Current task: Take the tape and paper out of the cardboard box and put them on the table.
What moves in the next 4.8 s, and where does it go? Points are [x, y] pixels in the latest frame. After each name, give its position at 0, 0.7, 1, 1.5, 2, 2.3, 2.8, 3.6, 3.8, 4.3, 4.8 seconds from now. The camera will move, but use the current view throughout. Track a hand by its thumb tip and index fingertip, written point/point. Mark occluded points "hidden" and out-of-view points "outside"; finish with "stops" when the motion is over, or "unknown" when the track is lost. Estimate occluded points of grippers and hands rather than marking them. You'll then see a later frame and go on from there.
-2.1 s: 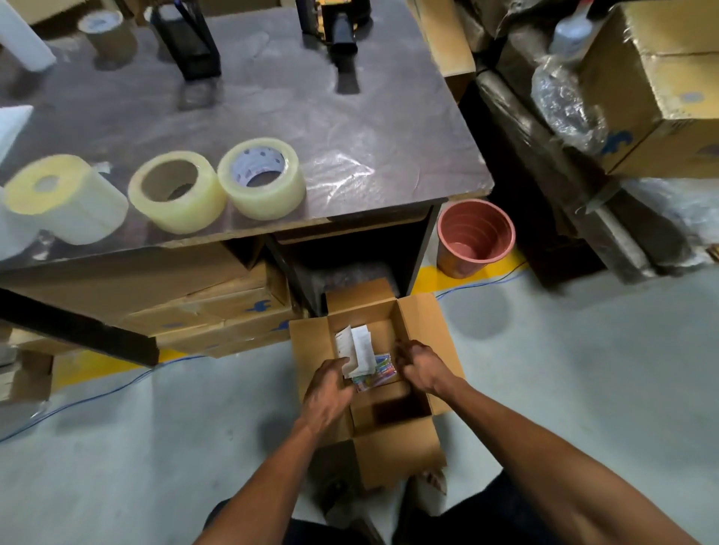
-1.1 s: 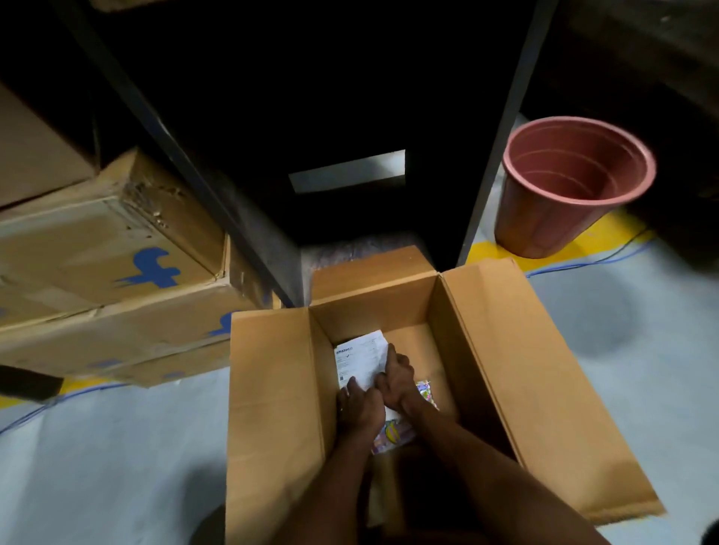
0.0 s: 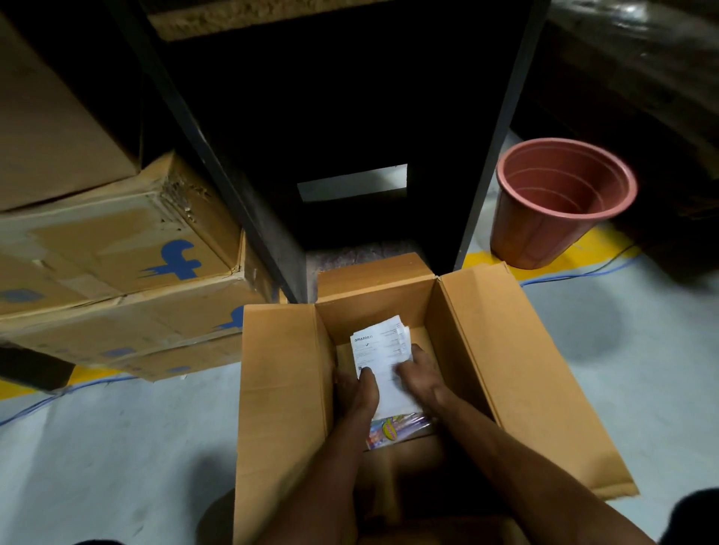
stack of white printed papers: [385, 366] [394, 359] [392, 354] [391, 351] [403, 259] outside hidden hidden hidden outside outside
left hand: [368, 371]/[351, 372] [382, 370]/[374, 354] [383, 366]/[377, 349] [381, 361]/[374, 346] [363, 282]/[359, 260] unknown
right hand: [398, 368]/[394, 355] [399, 358]/[393, 340] [400, 349]/[392, 335] [401, 347]/[389, 332] [430, 246]/[398, 232] unknown

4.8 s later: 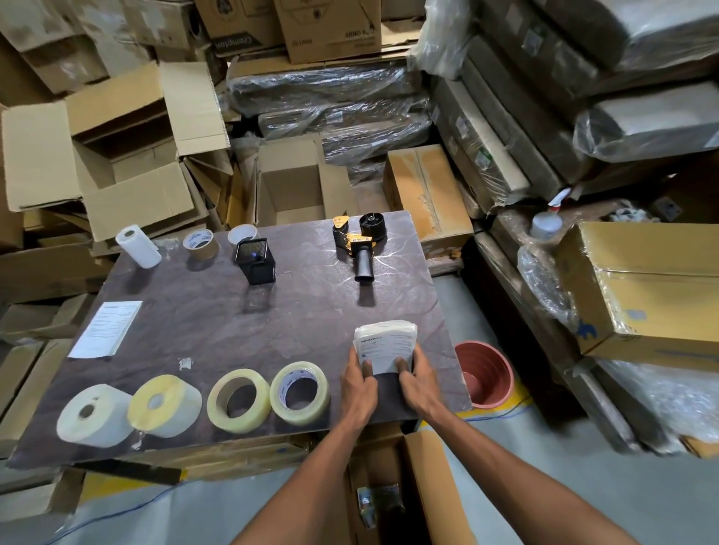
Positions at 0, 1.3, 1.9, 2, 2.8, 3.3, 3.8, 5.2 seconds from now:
stack of white printed papers: [385, 347] [367, 375] [365, 379] stops
left hand: [367, 365]/[361, 346] [361, 408]/[340, 376] [356, 430]/[342, 390] [355, 436]/[343, 395] [353, 527]/[355, 500] outside outside [373, 516]/[359, 530]
right hand: [401, 362]/[401, 347] [387, 389]/[380, 377] [393, 390]/[388, 394] [399, 394]/[390, 395] [411, 494]/[401, 481] outside/[429, 544] outside [384, 510]/[385, 492]

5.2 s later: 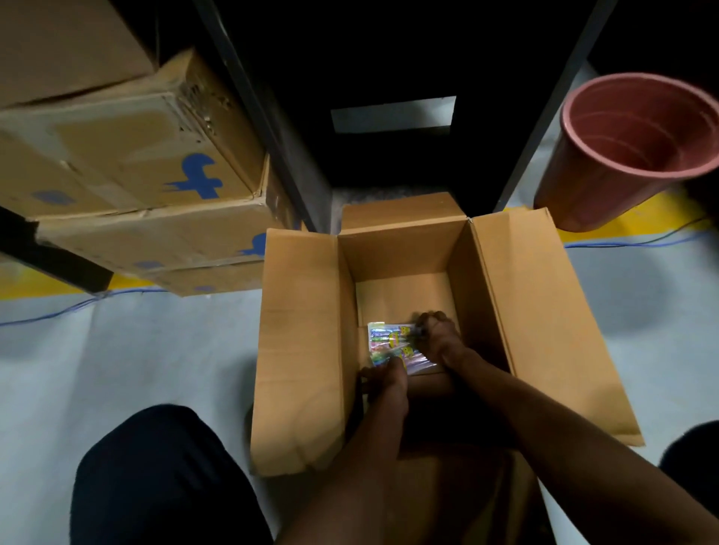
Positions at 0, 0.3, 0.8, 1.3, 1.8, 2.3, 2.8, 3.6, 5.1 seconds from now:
colorful plastic packet with green edge: [403, 358] [402, 363] [408, 365] [409, 359] [395, 317] [386, 321] [375, 318] hidden outside
colorful plastic packet: [399, 334] [399, 336] [402, 341] [399, 330] [400, 290] [408, 292] [459, 253] hidden hidden
left hand: [393, 356]/[367, 377] [395, 355]/[376, 376] [397, 362]/[373, 381] [401, 355]/[386, 344] [410, 331]/[391, 306] [388, 336]/[384, 304] [375, 349]/[370, 275] unknown
right hand: [413, 352]/[417, 329] [416, 351]/[417, 322] [428, 356]/[427, 345] [416, 352]/[416, 336] [415, 304]/[405, 306] [428, 298]/[410, 292] [499, 291]/[464, 257] unknown

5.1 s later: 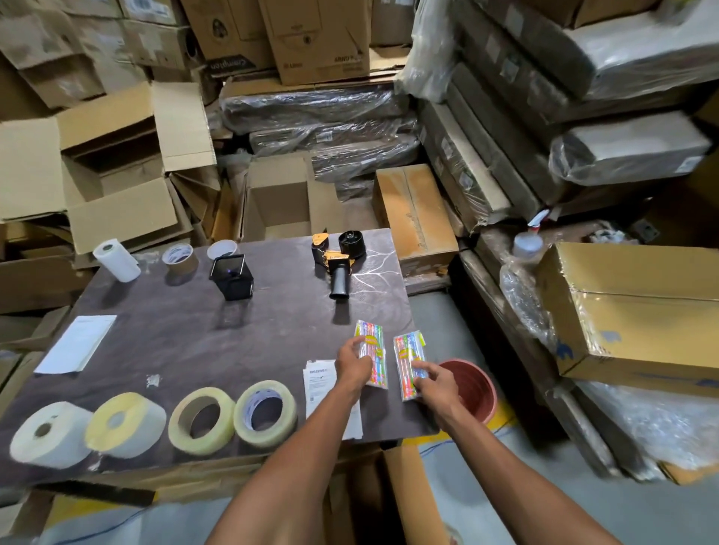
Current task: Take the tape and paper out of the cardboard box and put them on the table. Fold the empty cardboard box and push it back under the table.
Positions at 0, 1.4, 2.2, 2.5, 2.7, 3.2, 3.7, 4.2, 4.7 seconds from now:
brown cardboard box with QR codes: [371, 494] [371, 494] [371, 494] [371, 494] [371, 494] [371, 494] [371, 494] [362, 506] [363, 509]
left hand: [366, 365]/[364, 341] [368, 389]/[368, 370] [333, 514]/[343, 507] outside outside outside outside outside outside
right hand: [418, 387]/[409, 369] [411, 393]/[405, 377] [387, 518]/[381, 504] outside/[382, 540] outside outside outside outside outside

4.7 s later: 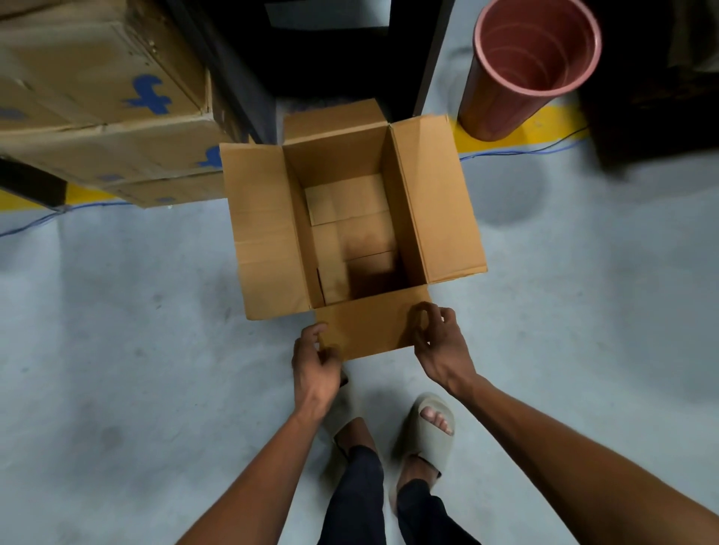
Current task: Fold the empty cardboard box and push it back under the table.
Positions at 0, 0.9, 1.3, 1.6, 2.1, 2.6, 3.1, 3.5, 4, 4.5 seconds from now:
brown cardboard box with QR codes: [353, 218] [351, 201] [351, 210] [353, 213] [350, 210] [350, 217] [365, 276] [370, 283] stops
left hand: [333, 348]/[326, 326] [330, 314]/[300, 273] [329, 325]/[324, 291] [325, 353]/[323, 304] [307, 340]/[310, 286] [308, 362]/[307, 305] [334, 416]/[315, 351] [343, 334]/[315, 288] [320, 291]/[300, 249] [317, 286]/[296, 255]
right hand: [414, 331]/[422, 308] [390, 301]/[407, 257] [371, 321]/[386, 265] [378, 328]/[386, 266] [390, 304]/[377, 234] [394, 314]/[374, 238] [398, 388]/[392, 306] [389, 259]/[396, 240] [364, 200]/[406, 174] [382, 181]/[411, 167]

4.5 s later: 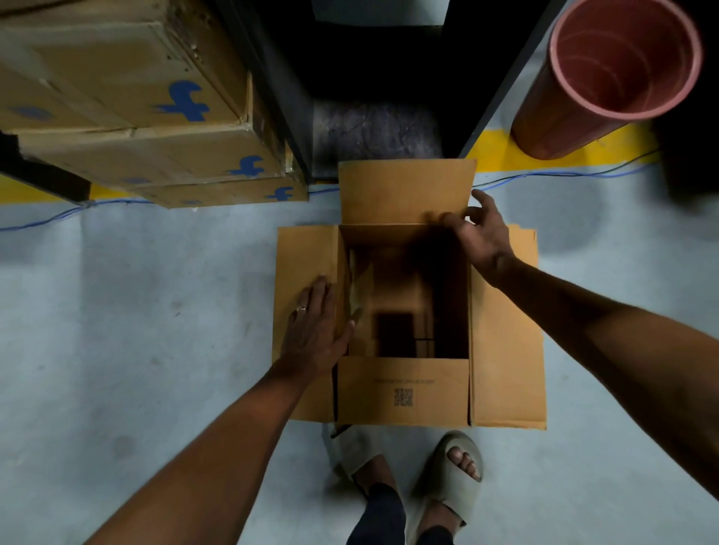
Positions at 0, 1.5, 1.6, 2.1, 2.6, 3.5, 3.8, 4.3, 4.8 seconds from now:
brown cardboard box with QR codes: [404, 320] [423, 327] [422, 326] [420, 322] [429, 330] [407, 323] [407, 320] [394, 272] [391, 182]
left hand: [353, 322]/[331, 283] [409, 381]/[376, 327] [420, 382]/[388, 332] [411, 384]/[397, 345] [416, 397]/[394, 344] [384, 379]/[370, 320] [389, 378]/[372, 312] [375, 344]/[352, 270] [361, 239]/[345, 166]
right hand: [439, 212]/[469, 194] [448, 342]/[465, 289] [469, 335]/[487, 295] [518, 373]/[545, 342] [495, 409]/[520, 356] [429, 365]/[442, 319] [417, 382]/[441, 309] [412, 340]/[435, 257] [401, 245]/[426, 166]

